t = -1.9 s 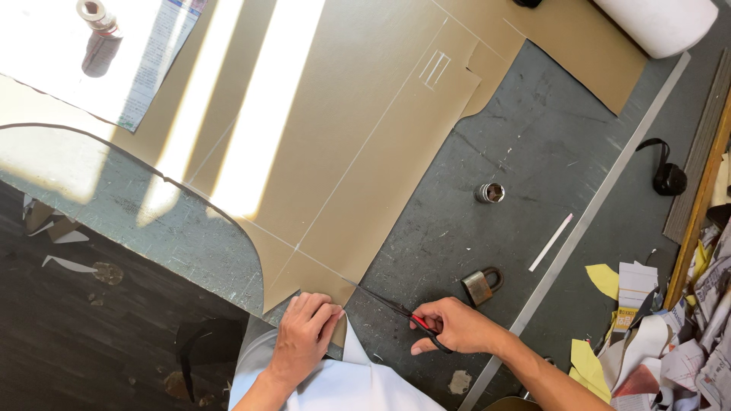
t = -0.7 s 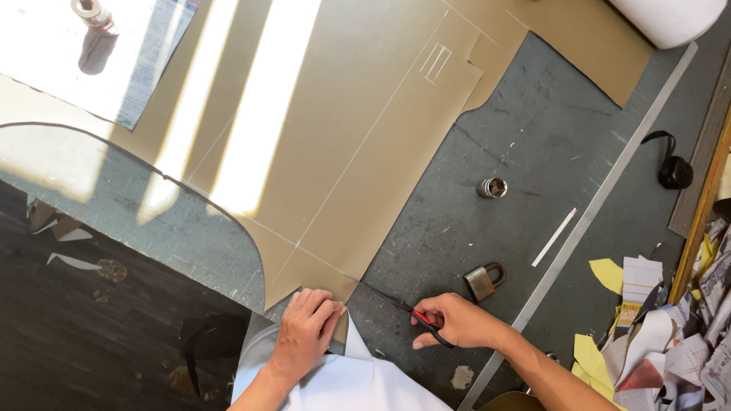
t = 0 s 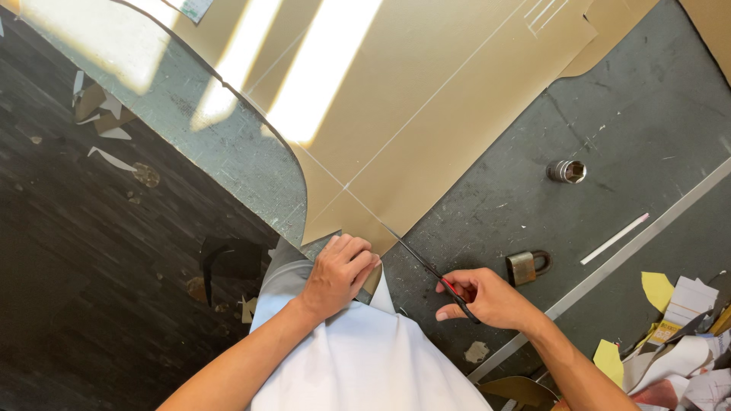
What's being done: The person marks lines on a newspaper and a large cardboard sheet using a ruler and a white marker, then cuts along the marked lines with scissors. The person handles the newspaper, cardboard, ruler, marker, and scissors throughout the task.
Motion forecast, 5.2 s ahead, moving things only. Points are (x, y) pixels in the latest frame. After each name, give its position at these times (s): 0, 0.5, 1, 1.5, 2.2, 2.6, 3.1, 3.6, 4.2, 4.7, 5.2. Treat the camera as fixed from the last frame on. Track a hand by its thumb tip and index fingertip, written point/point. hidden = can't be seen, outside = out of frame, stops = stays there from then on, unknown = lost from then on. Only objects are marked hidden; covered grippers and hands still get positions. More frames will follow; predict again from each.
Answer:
black scissors with red-accented handles: (439, 277) (423, 265) (418, 260) (413, 263) (408, 247) (394, 239) (386, 233) (382, 230) (373, 230) (359, 218) (345, 203)
left hand: (377, 263)/(368, 262) (379, 267)/(370, 265) (387, 272)/(379, 269) (371, 248)/(364, 242) (368, 245)/(355, 242) (370, 247)/(357, 244) (371, 254)/(361, 247) (361, 246)/(354, 235) (341, 244)/(340, 222) stops
right hand: (437, 318)/(442, 298) (426, 308)/(431, 288) (419, 303)/(424, 285) (418, 310)/(423, 291) (410, 291)/(418, 274) (396, 281)/(400, 266) (383, 272)/(402, 259) (383, 272)/(392, 259) (376, 272)/(381, 256) (361, 258)/(373, 247) (347, 244)/(360, 231)

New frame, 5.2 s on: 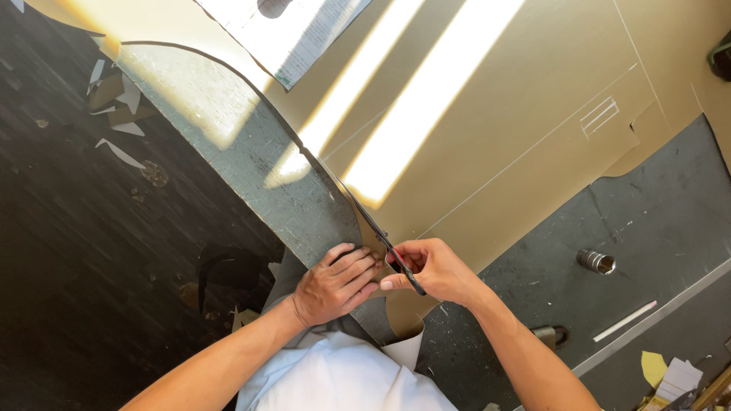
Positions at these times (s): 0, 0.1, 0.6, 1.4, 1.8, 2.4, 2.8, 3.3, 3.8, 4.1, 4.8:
black scissors with red-accented handles: (386, 243) (386, 244) (374, 230) (391, 259) (374, 281) (260, 190) (267, 160) (269, 162) (274, 164) (272, 160) (291, 144)
left hand: (375, 286)/(379, 264) (375, 287)/(379, 264) (376, 290)/(378, 269) (361, 284)/(369, 260) (327, 178)/(340, 160) (282, 65)/(296, 53) (288, 57)/(299, 48) (288, 65)/(292, 56) (284, 65)/(289, 57) (283, 68)/(288, 60) (281, 74)/(288, 66)
right hand: (385, 286)/(394, 272) (383, 284)/(392, 270) (372, 271)/(383, 261) (382, 305)/(393, 291) (351, 320)/(359, 312) (215, 218)/(230, 218) (208, 160)/(227, 169) (213, 155)/(234, 167) (215, 156)/(239, 167) (215, 153)/(236, 166) (237, 132)/(255, 148)

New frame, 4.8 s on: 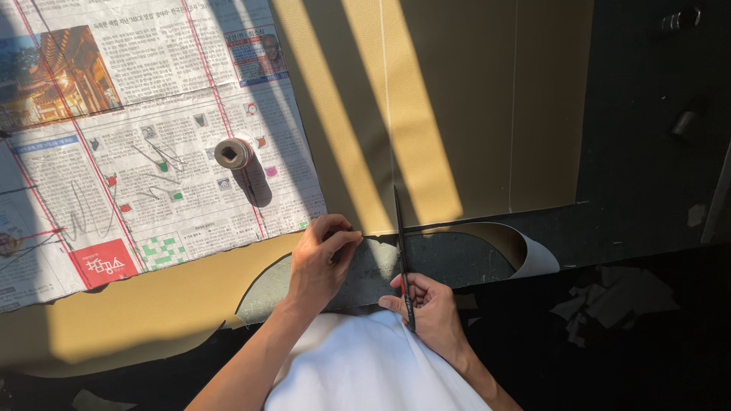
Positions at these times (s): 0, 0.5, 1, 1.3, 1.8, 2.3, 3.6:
black scissors with red-accented handles: (403, 261) (401, 243) (398, 223) (399, 221) (400, 218) (403, 196) (390, 70)
left hand: (356, 242)/(355, 236) (358, 247)/(357, 240) (362, 242)/(360, 236) (375, 200)/(371, 162) (399, 206)/(359, 137) (405, 205)/(354, 136) (410, 203)/(358, 135)
right hand: (381, 300)/(390, 286) (379, 275)/(386, 264) (379, 254)/(387, 251) (379, 254)/(389, 254) (382, 250)/(392, 249) (385, 232)/(389, 223) (365, 95)/(377, 103)

